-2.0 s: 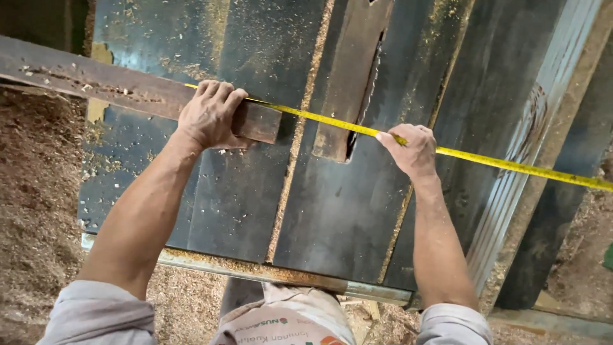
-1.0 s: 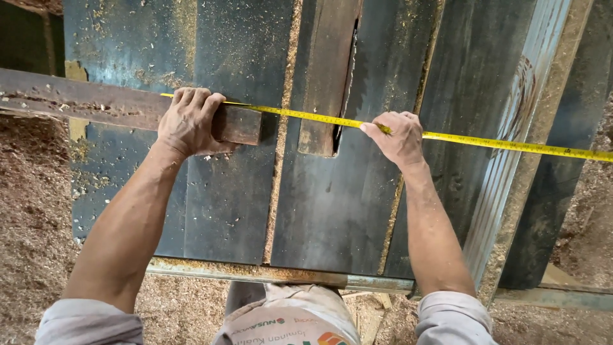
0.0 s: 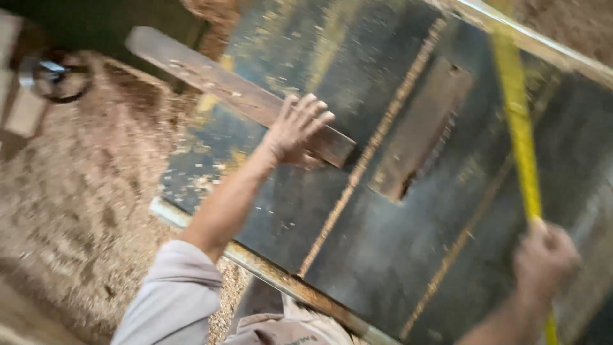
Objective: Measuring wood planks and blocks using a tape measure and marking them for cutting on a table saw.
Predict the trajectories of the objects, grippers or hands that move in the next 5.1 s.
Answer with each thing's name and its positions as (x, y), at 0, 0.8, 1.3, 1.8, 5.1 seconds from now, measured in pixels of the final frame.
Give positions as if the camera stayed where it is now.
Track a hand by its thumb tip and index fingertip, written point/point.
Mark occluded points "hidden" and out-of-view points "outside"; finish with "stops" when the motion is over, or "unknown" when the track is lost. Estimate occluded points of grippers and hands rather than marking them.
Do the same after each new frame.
yellow measuring tape strip: (525, 168) (537, 191) stops
long dark brown wooden plank: (239, 94) (243, 94) (228, 86) (238, 90) hidden
left hand: (317, 167)/(330, 115) (213, 100)/(191, 90) (216, 96)/(205, 93) (202, 95)/(197, 88) (235, 279)/(245, 281)
right hand: (539, 223)/(532, 227) (396, 180)/(419, 167) (294, 151)/(305, 109) (296, 149)/(308, 113) (222, 323)/(231, 318)

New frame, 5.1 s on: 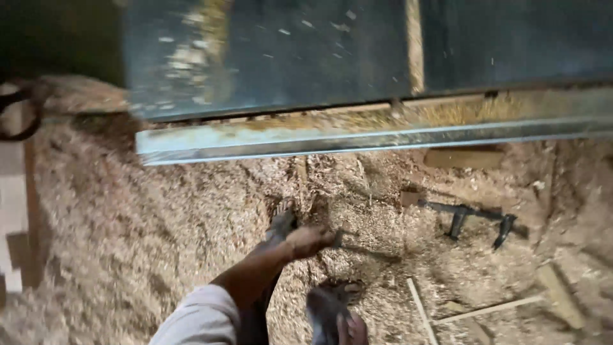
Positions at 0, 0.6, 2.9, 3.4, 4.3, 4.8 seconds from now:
black metal F-clamp: (352, 247) (288, 334) (264, 331) outside (115, 321) (114, 334)
left hand: (323, 247)/(337, 243) outside/(284, 326) (116, 126)/(88, 98) outside outside/(155, 316) outside/(136, 330)
right hand: (342, 315)/(349, 307) (321, 343)/(314, 314) outside outside outside/(255, 332) outside

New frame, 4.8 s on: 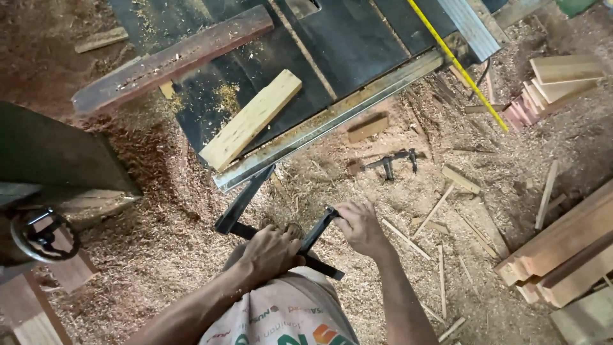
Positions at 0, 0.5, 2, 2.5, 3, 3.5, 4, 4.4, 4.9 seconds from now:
black metal F-clamp: (283, 243) (285, 247) hidden hidden (257, 241) (189, 206) (167, 179) (154, 171) (136, 141)
short pale yellow wood block: (251, 120) (251, 120) (248, 120) (221, 141) (71, 199) (122, 190) (120, 139) (115, 124) (129, 80)
left hand: (299, 259)/(285, 247) (310, 268)/(290, 254) (270, 144)/(253, 117) (228, 146)/(229, 131) (42, 190)/(99, 182) (100, 171)/(121, 192) (108, 128)/(114, 139) (110, 119)/(109, 122) (131, 84)/(137, 87)

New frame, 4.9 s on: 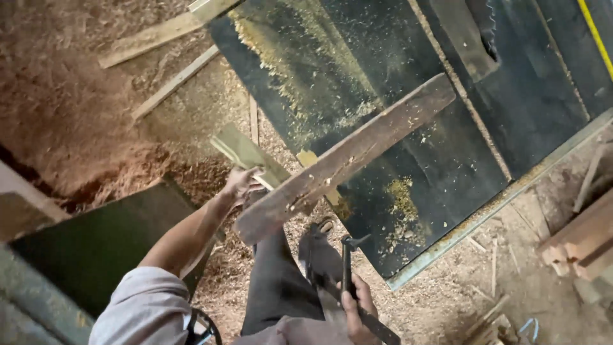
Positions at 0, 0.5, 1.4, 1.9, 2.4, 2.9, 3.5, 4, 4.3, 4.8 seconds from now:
black metal F-clamp: (343, 286) (342, 246) (341, 221) (344, 222) (335, 220) (327, 218) (318, 215) (312, 206) (307, 205) (303, 201)
left hand: (263, 170)/(258, 162) (298, 156)/(293, 162) (295, 165)/(293, 167) (293, 169)/(293, 169) (299, 177)/(297, 177) (300, 167)/(304, 170) (297, 177)/(304, 177) (296, 170)/(302, 175) (298, 167)/(301, 173) (297, 169)/(297, 171)
right hand: (346, 293)/(346, 275) (340, 249)/(345, 236) (336, 216)/(344, 207) (338, 217)/(347, 207) (323, 215)/(340, 205) (311, 218)/(338, 203) (295, 207)/(334, 192) (342, 193)/(347, 168) (346, 170)/(353, 153) (354, 181)/(365, 176)

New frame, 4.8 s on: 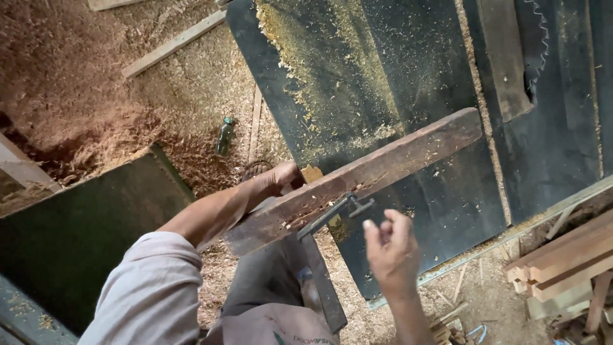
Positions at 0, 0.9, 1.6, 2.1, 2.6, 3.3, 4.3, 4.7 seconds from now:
black metal F-clamp: (309, 233) (305, 234) (309, 236) (309, 237) (307, 236) (308, 238) (310, 239) (317, 243)
left hand: (301, 173)/(302, 176) (304, 181)/(307, 186) (306, 194)/(300, 187) (307, 198)/(305, 190) (311, 171)/(313, 175) (309, 182)/(308, 183) (310, 183)/(305, 182) (330, 184)/(328, 197)
right hand: (368, 224)/(380, 219) (361, 222)/(363, 200) (354, 224)/(372, 201) (365, 206)/(375, 201) (349, 207)/(365, 191) (353, 213)/(350, 198) (353, 202)/(367, 186) (355, 227)/(353, 208)

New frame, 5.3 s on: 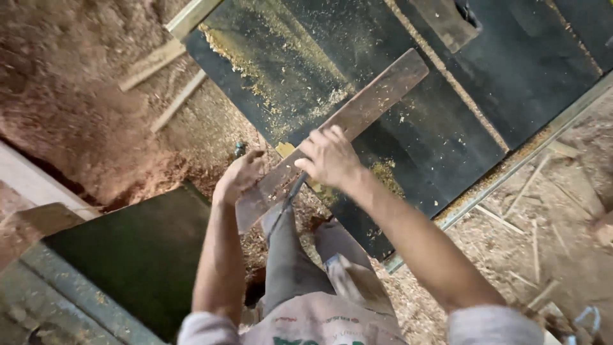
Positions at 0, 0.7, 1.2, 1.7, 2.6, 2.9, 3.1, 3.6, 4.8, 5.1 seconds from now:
long dark brown wooden plank: (332, 134) (328, 134) (312, 145) (320, 151) (329, 140) (325, 139) (325, 140) (324, 145) (317, 151) (316, 156)
black metal F-clamp: (287, 201) (287, 204) (281, 197) (304, 194) (297, 188) (301, 192) (299, 196) (294, 194) (292, 200) (298, 201)
left hand: (257, 152)/(260, 152) (295, 205)/(268, 171) (282, 194)/(258, 170) (288, 197)/(272, 171) (280, 208)/(271, 174) (302, 205)/(274, 176) (302, 203)/(272, 172) (304, 203)/(272, 168) (303, 196)/(271, 168) (304, 197)/(272, 169)
right hand: (295, 163)/(308, 156) (293, 157)/(284, 156) (296, 180)/(289, 164) (308, 167)/(312, 154) (289, 143)/(288, 141) (300, 164)/(296, 159) (322, 176)/(307, 168) (309, 183)/(316, 161) (295, 170)/(289, 162) (292, 148)/(295, 136)

